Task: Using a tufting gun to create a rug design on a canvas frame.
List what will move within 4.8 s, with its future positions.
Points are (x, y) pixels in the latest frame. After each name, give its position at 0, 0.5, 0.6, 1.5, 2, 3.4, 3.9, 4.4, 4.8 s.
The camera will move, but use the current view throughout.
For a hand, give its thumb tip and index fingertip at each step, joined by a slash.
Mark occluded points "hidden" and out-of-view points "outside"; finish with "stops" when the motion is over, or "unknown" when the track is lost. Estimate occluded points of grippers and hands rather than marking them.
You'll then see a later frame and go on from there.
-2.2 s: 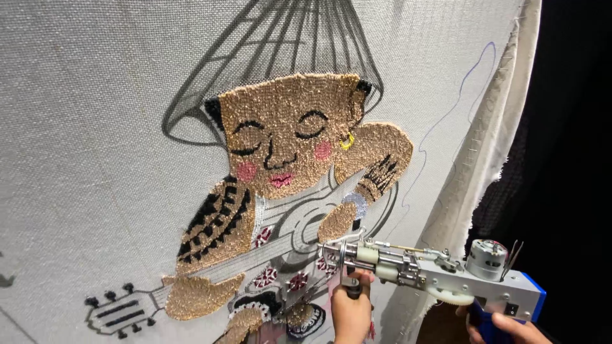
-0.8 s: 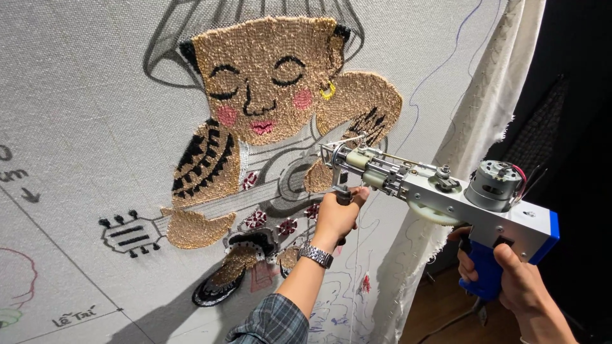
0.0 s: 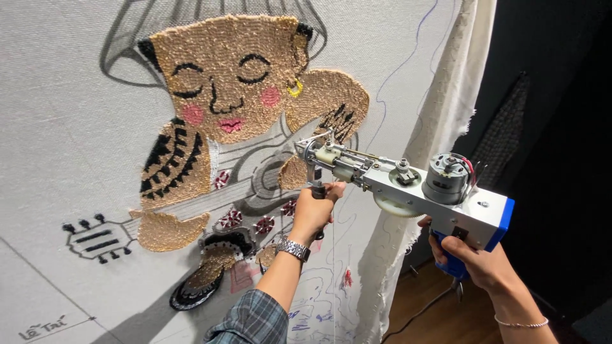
silver and blue tufting gun: (413, 196) (412, 193) (411, 192) (411, 190) (409, 189) (375, 195) (414, 190) (407, 189) (408, 188)
left hand: (342, 186)/(341, 190) (341, 183)/(341, 190) (341, 183)/(340, 191) (339, 183)/(339, 188) (339, 183)/(338, 188) (318, 176)/(319, 180) (339, 185)/(338, 186) (336, 185)/(334, 189) (335, 185)/(333, 189)
right hand: (444, 236)/(426, 223) (441, 237)/(425, 223) (440, 236)/(424, 223) (441, 237)/(422, 222) (438, 235)/(420, 222) (383, 252)/(389, 219) (435, 243)/(425, 222) (432, 238)/(421, 221) (430, 238)/(420, 222)

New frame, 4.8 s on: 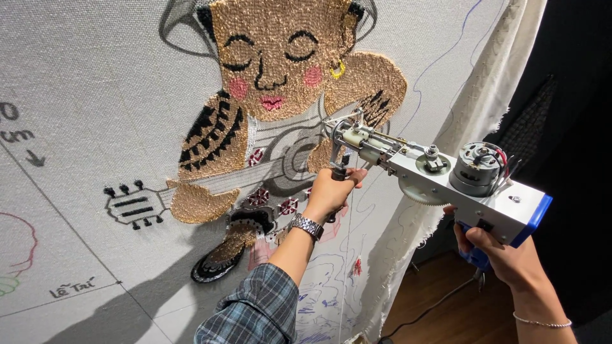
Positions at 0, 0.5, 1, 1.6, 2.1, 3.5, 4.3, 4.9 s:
silver and blue tufting gun: (441, 180) (404, 176) (393, 172) stops
left hand: (364, 172)/(360, 176) (347, 163)/(345, 168) (342, 160)/(332, 162) (336, 155)/(331, 167) (336, 153)/(329, 168) (335, 152)/(329, 161) stops
right hand: (466, 229)/(451, 214) (416, 231)/(428, 196) (398, 223)/(409, 193) (395, 222)/(403, 195) (395, 221)/(405, 195) (395, 222)/(407, 190) (395, 222)/(407, 192) (393, 222)/(407, 197)

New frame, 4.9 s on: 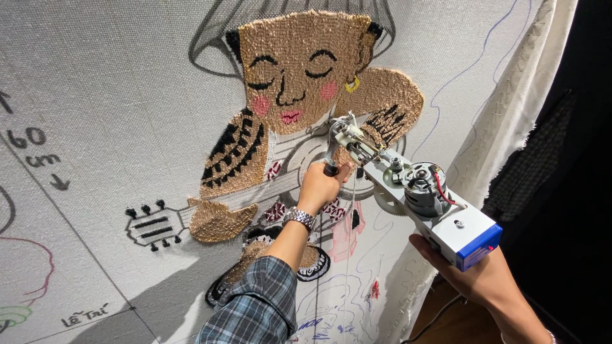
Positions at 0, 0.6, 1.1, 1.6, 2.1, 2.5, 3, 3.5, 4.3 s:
left hand: (351, 166)/(343, 179) (351, 165)/(342, 181) (350, 163)/(341, 172) (351, 161)/(340, 178) (351, 161)/(338, 174) (349, 162)/(336, 174) (348, 161)/(333, 177) (346, 160)/(329, 174) (344, 158)/(325, 175)
right hand: (413, 240)/(426, 215) (411, 239)/(426, 221) (412, 238)/(426, 229) (412, 238)/(427, 233) (410, 238)/(424, 237) (407, 238)/(425, 230) (408, 238)/(423, 235) (407, 237)/(418, 244) (408, 237)/(415, 250)

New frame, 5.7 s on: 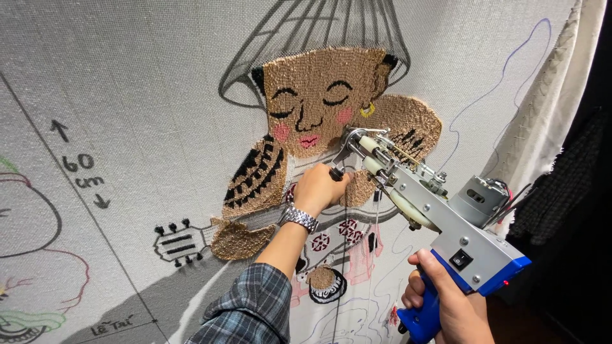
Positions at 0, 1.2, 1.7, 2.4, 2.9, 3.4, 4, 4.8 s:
silver and blue tufting gun: (435, 212) (453, 216) (489, 216) (530, 223) (534, 237) (528, 242) (525, 241) (518, 225)
left hand: (351, 177)/(333, 183) (373, 186)/(363, 192) (411, 196)/(408, 203) (439, 207)/(433, 208) (400, 181)/(385, 175) (375, 163)/(370, 165) (391, 221)/(386, 219) (433, 216)/(432, 222)
right hand: (421, 252)/(413, 261) (445, 262)/(427, 263) (510, 268)/(479, 264) (560, 280)/(523, 270) (565, 293)/(531, 282) (564, 297)/(532, 287) (559, 297)/(532, 286) (556, 283)/(530, 271)

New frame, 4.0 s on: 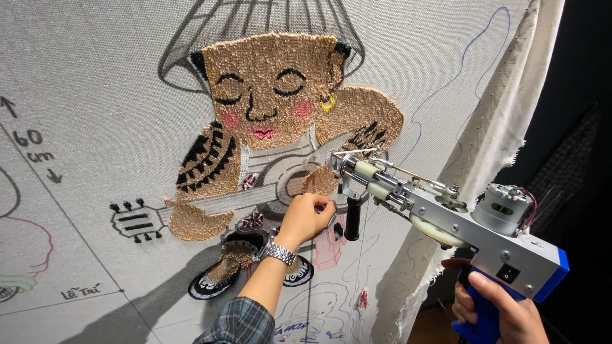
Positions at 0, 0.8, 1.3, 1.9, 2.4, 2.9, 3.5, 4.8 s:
silver and blue tufting gun: (451, 224) (443, 208) (438, 203) (430, 198) (413, 192) (384, 190) (385, 191) (389, 193)
left hand: (333, 206)/(330, 205) (369, 201)/(370, 207) (367, 204)/(363, 211) (363, 201)/(360, 207) (355, 194)/(354, 196) (337, 182)/(327, 187) stops
right hand: (473, 275)/(457, 266) (468, 262)/(453, 252) (459, 253)/(451, 252) (450, 248)/(440, 251) (420, 236)/(416, 228) (382, 243)/(400, 229) (382, 243)/(398, 235) (382, 244)/(398, 247)

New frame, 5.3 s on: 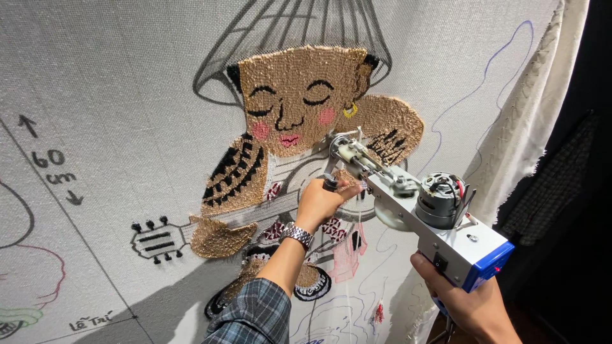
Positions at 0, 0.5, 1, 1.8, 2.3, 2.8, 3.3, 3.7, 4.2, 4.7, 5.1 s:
silver and blue tufting gun: (418, 204) (420, 208) (421, 206) (421, 206) (424, 209) (427, 211) (479, 224) (504, 231) (490, 237) (482, 232) (480, 230)
left hand: (361, 192)/(345, 191) (361, 193)/(343, 191) (359, 192)/(342, 190) (360, 189)/(342, 187) (361, 188)/(345, 183) (362, 189)/(346, 184) (395, 205)/(395, 205) (413, 214)/(413, 215) (410, 227)/(408, 231) (405, 231)/(403, 231) (405, 228)/(401, 229)
right hand: (411, 258)/(424, 266) (413, 263)/(417, 267) (409, 262)/(417, 277) (408, 261)/(413, 266) (410, 262)/(414, 265) (413, 263)/(413, 264) (490, 283)/(477, 267) (523, 294)/(513, 268) (514, 298)/(496, 282) (505, 293)/(489, 281) (503, 290)/(492, 281)

